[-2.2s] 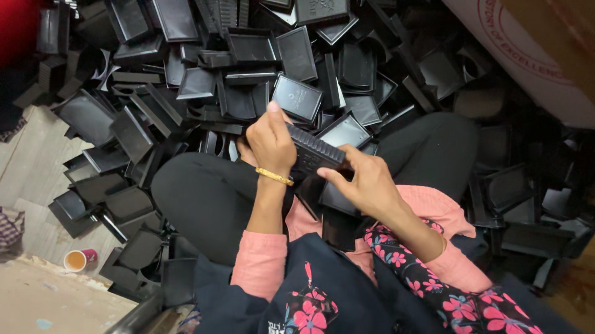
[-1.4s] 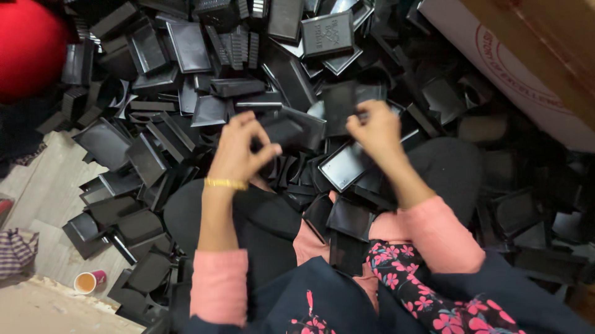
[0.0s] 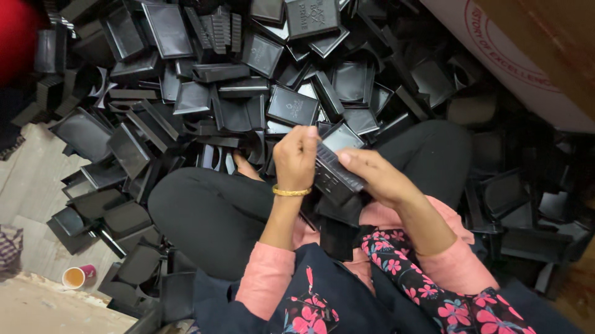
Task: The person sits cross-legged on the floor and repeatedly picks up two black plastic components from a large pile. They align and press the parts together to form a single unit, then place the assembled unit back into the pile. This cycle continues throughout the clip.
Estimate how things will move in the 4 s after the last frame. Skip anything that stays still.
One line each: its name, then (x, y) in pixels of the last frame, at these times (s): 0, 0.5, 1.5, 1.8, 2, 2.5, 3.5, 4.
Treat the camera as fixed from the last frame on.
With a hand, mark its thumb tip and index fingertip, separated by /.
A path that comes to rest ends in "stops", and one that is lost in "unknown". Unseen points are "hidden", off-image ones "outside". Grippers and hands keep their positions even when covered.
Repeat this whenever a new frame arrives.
black ribbed plastic tray: (333, 174) (468, 15) hidden hidden hidden hidden hidden hidden
black plastic insert: (338, 169) (468, 12) hidden hidden hidden hidden hidden hidden
black ribbed plastic tray: hidden hidden (312, 159) (324, 163) (332, 168) (328, 169) hidden hidden
black plastic insert: (352, 82) (352, 82) (343, 159) (340, 161) (343, 161) (331, 162) hidden hidden
black ribbed plastic tray: (312, 18) (312, 18) (312, 18) (312, 18) (312, 18) (312, 18) (315, 65) (295, 93)
black plastic insert: hidden hidden (360, 79) (360, 79) (360, 79) (360, 79) (362, 82) (339, 66)
left hand: (314, 129)/(316, 142) (316, 61)/(314, 60) (283, 136)/(308, 122) (304, 141)/(328, 129) (308, 142)/(331, 130) (315, 128)/(299, 144) (303, 76)/(303, 40) (265, 59)/(291, 49)
right hand: (336, 161)/(325, 162) (486, 50)/(478, 32) (337, 182)/(350, 150) (336, 175)/(356, 138) (332, 177)/(349, 143) (339, 184)/(344, 169) (373, 93)/(374, 69) (337, 97)/(353, 72)

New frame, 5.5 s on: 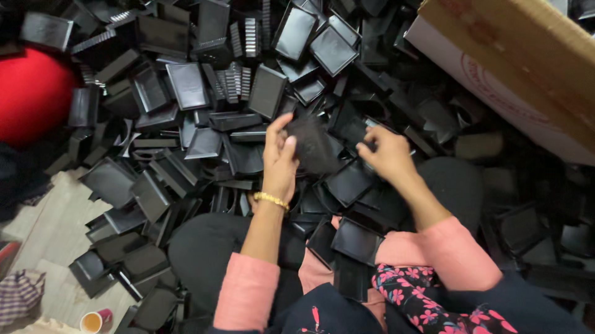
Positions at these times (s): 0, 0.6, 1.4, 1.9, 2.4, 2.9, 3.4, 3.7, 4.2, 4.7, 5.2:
black ribbed plastic tray: (311, 144) (301, 182) (306, 186) hidden hidden hidden hidden hidden hidden hidden hidden
black plastic insert: (353, 128) (320, 167) (310, 178) hidden hidden hidden hidden hidden hidden hidden hidden
black ribbed plastic tray: hidden hidden hidden hidden hidden (286, 198) (275, 189) (274, 188) (292, 210) (374, 148) hidden
black plastic insert: hidden hidden hidden hidden hidden (334, 152) (301, 191) (311, 177) (298, 210) (374, 148) hidden
left hand: (294, 137)/(291, 115) (279, 157)/(293, 143) (289, 151)/(279, 169) (236, 91)/(236, 55) (271, 111)/(285, 86) (285, 181)/(270, 157) (281, 194)/(266, 162) (236, 176)/(269, 155) (265, 178)/(292, 176) (265, 126)/(262, 121) (212, 129)/(208, 119)
right hand: (362, 150)/(369, 142) (316, 190)/(331, 156) (332, 183)/(322, 177) (555, 72)/(526, 83) (346, 149)/(338, 129) (340, 146)/(344, 135) (302, 209)/(310, 199) (304, 196)/(318, 163) (291, 204)/(284, 187) (384, 134)/(374, 129) (325, 123)/(285, 101)

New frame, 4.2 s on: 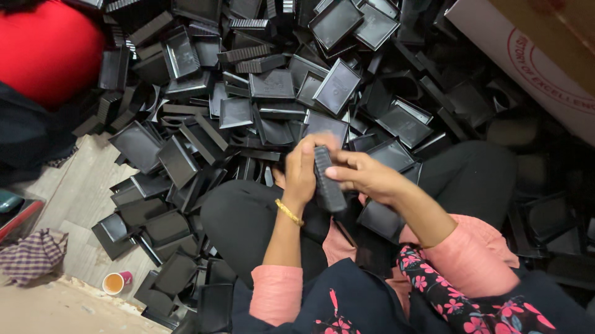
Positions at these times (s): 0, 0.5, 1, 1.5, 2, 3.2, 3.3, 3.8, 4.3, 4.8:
black ribbed plastic tray: (327, 178) (422, 116) hidden hidden hidden hidden hidden hidden hidden hidden
black plastic insert: (333, 178) (422, 116) hidden hidden hidden hidden hidden hidden hidden hidden
black ribbed plastic tray: (271, 84) (271, 84) (273, 81) (336, 141) (325, 153) hidden hidden hidden hidden hidden
black ribbed plastic tray: hidden hidden hidden hidden hidden hidden hidden (339, 138) (331, 161) (341, 170)
black plastic insert: hidden hidden hidden hidden hidden hidden hidden (401, 124) (344, 157) (345, 165)
left hand: (306, 142)/(329, 145) (303, 93)/(300, 89) (249, 94)/(246, 82) (307, 139)/(320, 131) (298, 127)/(316, 121) (347, 72)/(341, 56) (335, 60)/(331, 42) (338, 150)/(327, 121) (314, 135)/(333, 120) (307, 131)/(318, 146)
right hand: (327, 172)/(316, 158) (437, 100)/(422, 97) (357, 98)/(320, 72) (354, 137)/(371, 97) (357, 145)/(376, 109) outside/(557, 95) (551, 88)/(510, 95) (393, 140)/(405, 113) (337, 176)/(355, 135) (348, 191)/(350, 176)

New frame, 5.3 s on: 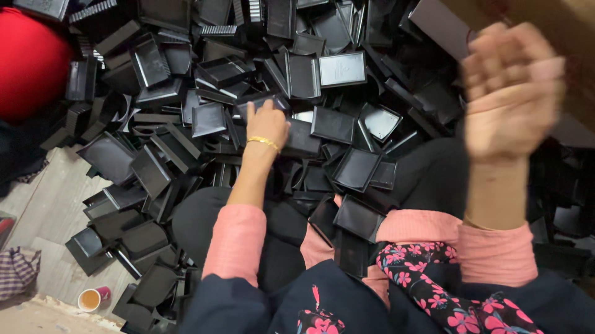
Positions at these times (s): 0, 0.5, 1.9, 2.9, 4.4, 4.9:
black ribbed plastic tray: (263, 105) (282, 148) hidden hidden hidden hidden
black plastic insert: (333, 124) (342, 115) hidden hidden hidden hidden
black plastic insert: hidden hidden hidden (383, 130) (321, 158) hidden
left hand: (291, 121)/(283, 114) (270, 135)/(279, 115) (287, 132)/(287, 132) (233, 85)/(217, 59) (287, 128)/(295, 140) (297, 58)/(297, 52)
right hand: (543, 70)/(517, 44) (339, 144)/(348, 103) (521, 49)/(503, 48) (388, 149)/(391, 121) (326, 181)/(328, 164) (440, 95)/(445, 89)

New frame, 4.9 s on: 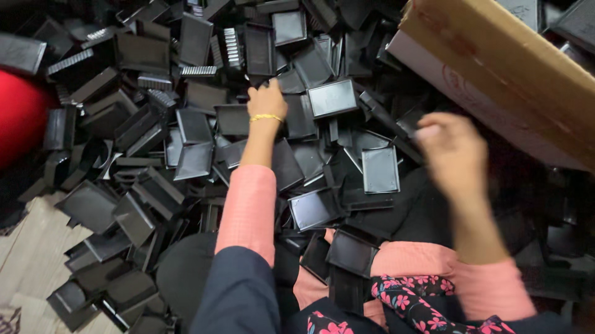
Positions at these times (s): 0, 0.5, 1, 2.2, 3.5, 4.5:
black ribbed plastic tray: hidden (331, 187) (297, 187) (471, 73) hidden hidden
black plastic insert: (380, 170) (374, 159) (303, 189) (471, 74) hidden hidden
black plastic case: hidden hidden hidden hidden (327, 166) (484, 87)
left hand: (279, 94)/(279, 88) (319, 175)/(309, 141) (271, 174)/(284, 146) (292, 112)/(288, 103) (272, 153)/(291, 143) (208, 124)/(205, 110)
right hand: (424, 131)/(429, 124) (374, 162)/(406, 124) (298, 218)/(304, 171) (489, 121)/(483, 100) (312, 193)/(327, 147) (460, 119)/(445, 115)

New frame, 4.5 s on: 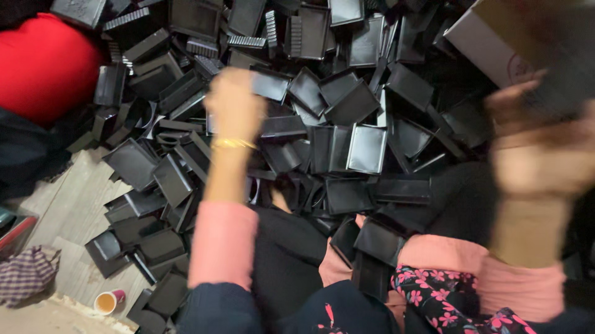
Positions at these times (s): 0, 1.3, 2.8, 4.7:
black plastic case: hidden (340, 157) (570, 75) hidden
left hand: (251, 95)/(250, 81) (329, 145)/(326, 113) (287, 127)/(291, 123) (281, 117)/(270, 113)
right hand: (527, 112)/(510, 106) (346, 188)/(360, 170) (568, 100)/(539, 78) (567, 100)/(534, 104)

